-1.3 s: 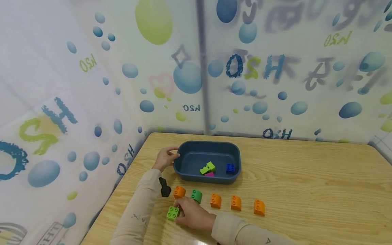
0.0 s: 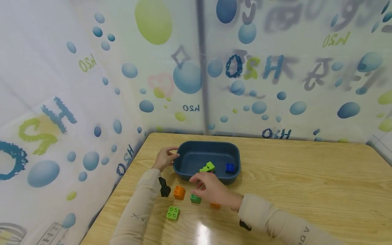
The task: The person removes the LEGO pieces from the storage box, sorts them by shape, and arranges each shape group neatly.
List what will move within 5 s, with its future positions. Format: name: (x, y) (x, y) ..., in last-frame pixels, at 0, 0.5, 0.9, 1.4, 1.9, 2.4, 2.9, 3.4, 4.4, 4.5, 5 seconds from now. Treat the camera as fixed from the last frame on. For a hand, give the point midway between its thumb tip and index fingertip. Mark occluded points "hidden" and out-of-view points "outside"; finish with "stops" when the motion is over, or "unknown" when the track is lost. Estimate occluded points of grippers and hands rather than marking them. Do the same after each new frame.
magenta square brick: (209, 175) (209, 175) (209, 175) (209, 175) (208, 174) (208, 174) (209, 173) (209, 172) (208, 168) (207, 172) (197, 200)
right hand: (187, 188) (203, 167) (207, 170) (207, 174) (206, 173) (206, 173) (207, 174) (207, 171) (207, 167) (205, 171) (195, 197)

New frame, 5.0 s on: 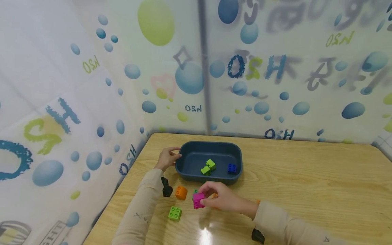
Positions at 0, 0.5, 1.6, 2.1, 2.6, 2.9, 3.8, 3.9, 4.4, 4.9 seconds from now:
magenta square brick: (198, 201) (197, 224) (194, 223) (193, 222) (192, 221) (192, 219) stops
right hand: (197, 198) (194, 221) (191, 219) (192, 221) (189, 223) (189, 222) (189, 220) (189, 220) (191, 217) (198, 184)

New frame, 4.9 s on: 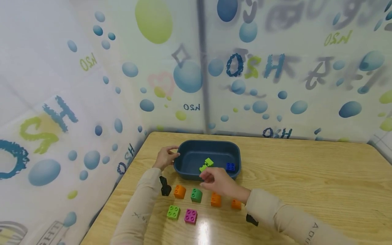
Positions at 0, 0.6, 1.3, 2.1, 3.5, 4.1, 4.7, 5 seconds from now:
right hand: (196, 183) (198, 165) (197, 168) (198, 169) (200, 171) (200, 171) (199, 169) (201, 168)

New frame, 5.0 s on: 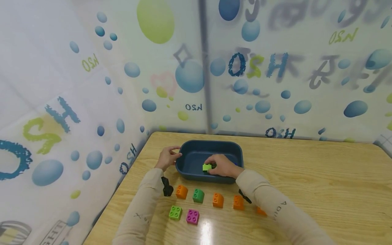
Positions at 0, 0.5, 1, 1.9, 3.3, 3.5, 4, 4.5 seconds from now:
lime green square brick: (207, 167) (210, 167) (210, 171) (212, 214) (213, 227) (213, 226) (213, 223) (213, 222)
right hand: (203, 168) (206, 169) (206, 173) (207, 216) (207, 230) (209, 228) (210, 225) (210, 225)

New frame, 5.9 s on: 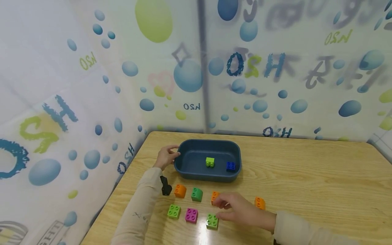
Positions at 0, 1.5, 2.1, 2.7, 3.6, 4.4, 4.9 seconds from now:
lime green square brick: (210, 162) (210, 162) (210, 162) (211, 162) (213, 164) (214, 162) (218, 165)
right hand: (211, 211) (205, 161) (206, 163) (206, 163) (207, 166) (207, 163) (212, 166)

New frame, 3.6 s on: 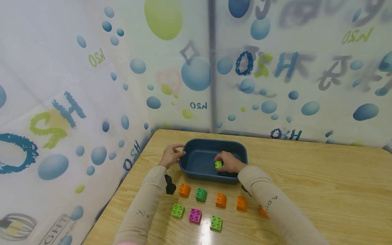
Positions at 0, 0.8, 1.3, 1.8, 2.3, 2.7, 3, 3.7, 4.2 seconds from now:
lime green square brick: (219, 165) (219, 163) (224, 167) (229, 187) (237, 205) (240, 218) (240, 225) stops
right hand: (213, 166) (213, 164) (218, 167) (223, 187) (231, 205) (232, 218) (231, 226) stops

